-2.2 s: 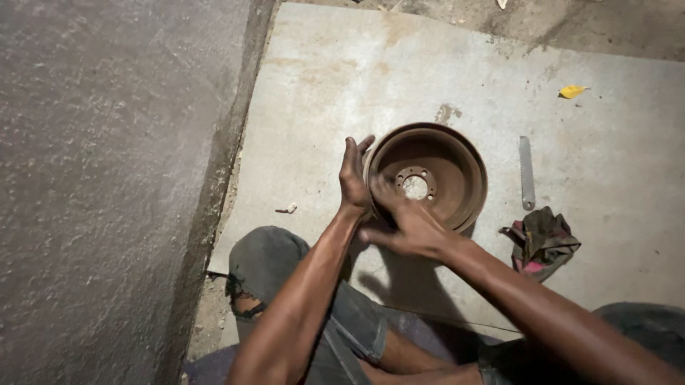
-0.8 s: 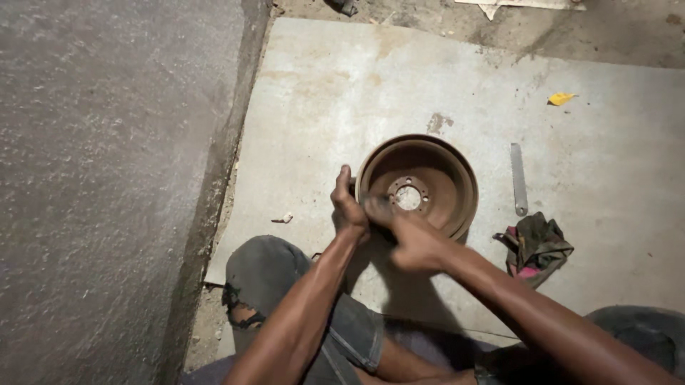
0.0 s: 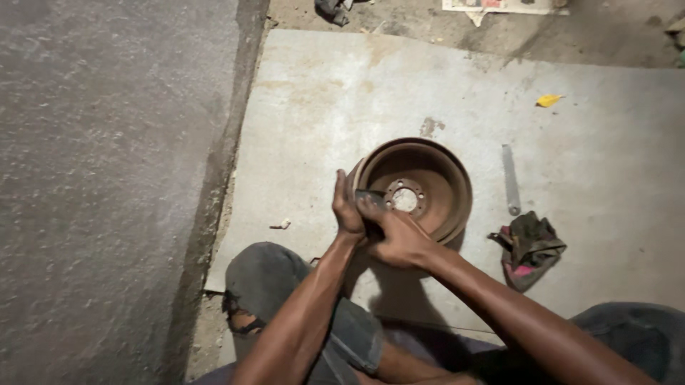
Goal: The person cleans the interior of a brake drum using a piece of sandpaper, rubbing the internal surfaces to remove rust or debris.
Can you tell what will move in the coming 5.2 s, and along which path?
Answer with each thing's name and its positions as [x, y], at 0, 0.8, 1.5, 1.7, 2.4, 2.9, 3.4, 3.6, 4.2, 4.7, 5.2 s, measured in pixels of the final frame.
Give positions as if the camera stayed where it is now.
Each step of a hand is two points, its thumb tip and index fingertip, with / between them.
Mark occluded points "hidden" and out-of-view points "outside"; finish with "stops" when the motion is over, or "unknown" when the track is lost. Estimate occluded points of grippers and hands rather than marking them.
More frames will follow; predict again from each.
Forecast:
piece of sandpaper: [369, 198] [370, 207] [405, 228] [401, 232] [390, 231] [407, 244] [451, 218] [437, 235] [481, 213] [477, 212] [465, 207]
left hand: [340, 174]/[367, 160] [334, 166]/[375, 160] [337, 161]/[372, 156] [343, 161]/[375, 157] [352, 163]/[381, 159] [370, 162]/[378, 161] [369, 165]/[377, 164] [369, 164]/[375, 163] [373, 163]/[375, 165] [370, 163]/[373, 169] [374, 159]/[375, 172]
right hand: [377, 254]/[363, 195] [405, 259]/[367, 215] [449, 265]/[436, 248] [431, 256]/[402, 248] [391, 254]/[378, 227] [447, 261]/[401, 239] [475, 249]/[431, 243] [460, 258]/[425, 245] [477, 227]/[468, 218] [482, 198]/[482, 179] [482, 176]/[494, 184]

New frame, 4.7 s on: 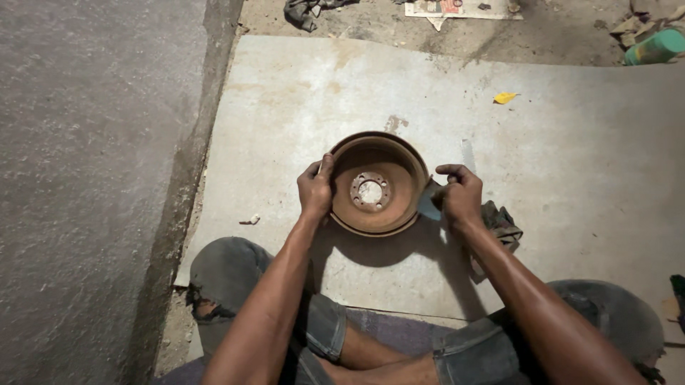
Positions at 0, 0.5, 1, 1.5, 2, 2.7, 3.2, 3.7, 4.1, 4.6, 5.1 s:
rusty brake drum: [377, 184] [376, 183] [375, 182] [376, 183] [375, 183] [376, 181] [376, 183] [365, 198] [366, 189] [372, 193] [370, 202]
piece of sandpaper: [430, 200] [420, 196] [425, 186] [432, 206] [416, 193] [395, 217] [417, 190] [406, 208] [397, 201] [406, 200] [410, 203]
left hand: [328, 156]/[334, 164] [330, 152]/[336, 166] [336, 156]/[326, 168] [335, 158]/[323, 171] [335, 155]/[323, 168] [336, 152]/[324, 167] [337, 153]/[325, 164] [356, 153]/[344, 147] [334, 166]/[310, 166] [343, 161]/[330, 160] [354, 165]/[342, 156]
right hand: [433, 186]/[434, 168] [433, 165]/[446, 173] [433, 163]/[453, 170] [437, 179]/[455, 179] [406, 187]/[416, 177] [395, 205]/[393, 199] [411, 189]/[416, 176] [394, 220]/[397, 208] [394, 197]/[398, 191] [402, 195]/[415, 191] [397, 211]/[402, 202]

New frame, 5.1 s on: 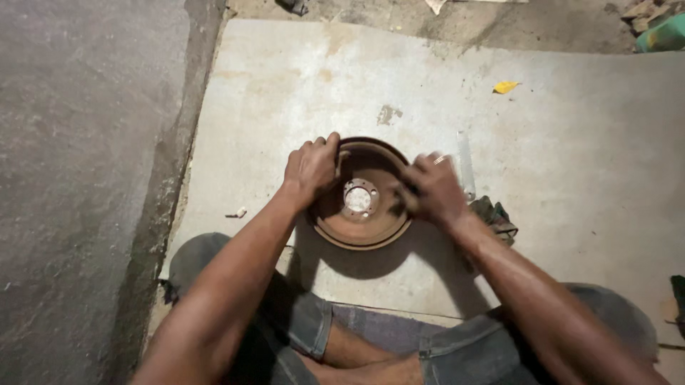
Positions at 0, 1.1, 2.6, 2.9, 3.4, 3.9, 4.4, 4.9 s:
rusty brake drum: [361, 194] [360, 188] [368, 182] [359, 189] [361, 185] [357, 177] [363, 180] [363, 178]
piece of sandpaper: [401, 195] [384, 209] [410, 187] [400, 191] [405, 181] [394, 192] [381, 223] [403, 185]
left hand: [344, 155]/[332, 145] [314, 149]/[312, 156] [331, 135]/[329, 140] [346, 136]/[336, 143] [348, 131]/[324, 148] [302, 154]/[306, 157] [322, 135]/[323, 138] [326, 131]/[325, 137]
right hand: [387, 203]/[393, 193] [386, 202]/[383, 205] [398, 195]/[394, 194] [398, 198]/[393, 193] [405, 186]/[400, 183] [384, 190]/[394, 179] [391, 197]/[387, 182] [406, 179]/[411, 175]

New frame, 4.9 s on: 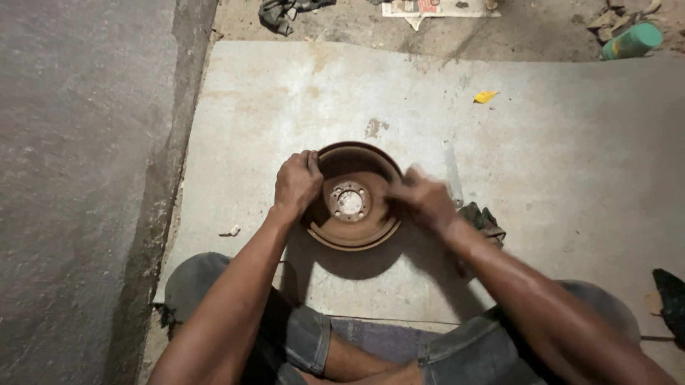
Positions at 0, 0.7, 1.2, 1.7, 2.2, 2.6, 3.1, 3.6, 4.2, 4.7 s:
piece of sandpaper: [392, 201] [378, 235] [385, 203] [401, 183] [397, 198] [412, 185] [399, 191] [379, 220] [352, 234] [350, 233]
left hand: [314, 153]/[313, 158] [362, 141]/[348, 145] [307, 161]/[303, 169] [311, 158]/[310, 164] [336, 146]/[332, 150] [348, 149]/[345, 148] [323, 129]/[307, 118] [296, 160]/[300, 167] [292, 162]/[309, 173] [289, 169]/[318, 166]
right hand: [394, 195]/[399, 190] [379, 230]/[382, 220] [388, 201]/[385, 198] [398, 187]/[393, 181] [401, 196]/[383, 196] [412, 180]/[417, 174] [406, 183]/[392, 179] [383, 220]/[371, 217] [359, 235]/[346, 232] [350, 235]/[344, 231]

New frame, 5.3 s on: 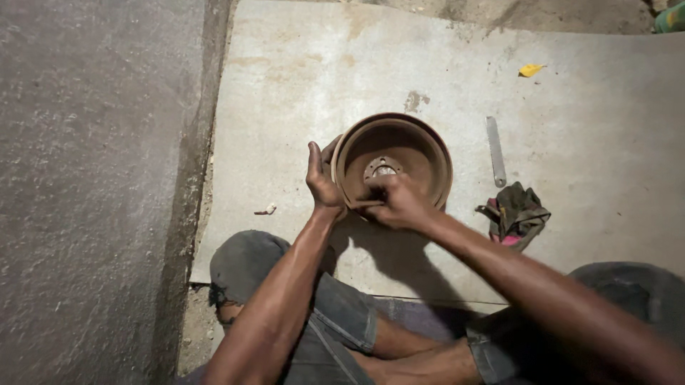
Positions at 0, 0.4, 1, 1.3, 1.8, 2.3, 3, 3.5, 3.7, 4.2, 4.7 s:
piece of sandpaper: [365, 202] [358, 192] [383, 216] [361, 200] [378, 210] [369, 206] [356, 177] [348, 155] [355, 198] hidden hidden
left hand: [308, 147]/[343, 137] [312, 158]/[339, 144] [314, 139]/[341, 148] [339, 144]/[353, 139] [325, 155]/[341, 154] [311, 147]/[348, 136] [317, 157]/[350, 151] [318, 165]/[350, 152] [310, 163]/[337, 163] [317, 141]/[350, 148] [312, 146]/[346, 153]
right hand: [366, 202]/[359, 194] [358, 197]/[363, 175] [393, 221]/[389, 212] [354, 207]/[361, 188] [376, 216]/[377, 208] [368, 216]/[370, 201] [355, 188]/[363, 179] [340, 157]/[350, 148] [353, 206]/[363, 186] [348, 186]/[354, 191] [344, 160]/[352, 163]

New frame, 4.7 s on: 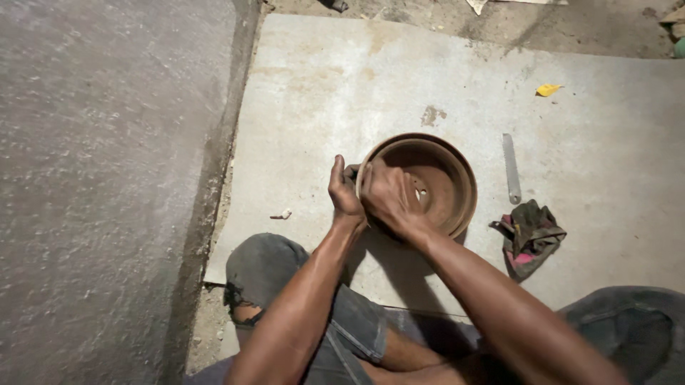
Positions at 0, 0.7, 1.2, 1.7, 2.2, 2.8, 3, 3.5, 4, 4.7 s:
piece of sandpaper: hidden hidden hidden [357, 191] [367, 195] [401, 153] [372, 159] [375, 164] stops
left hand: [336, 158]/[368, 166] [338, 159]/[370, 159] [339, 167]/[376, 159] [330, 166]/[345, 182] [338, 161]/[370, 157] stops
right hand: [367, 173]/[374, 177] [370, 198]/[374, 197] [366, 188]/[383, 201] [362, 166]/[365, 175] [370, 169]/[374, 181] [410, 169]/[406, 146] [390, 161]/[379, 145] [402, 162]/[382, 154] [428, 170]/[383, 158] [407, 172]/[384, 164]

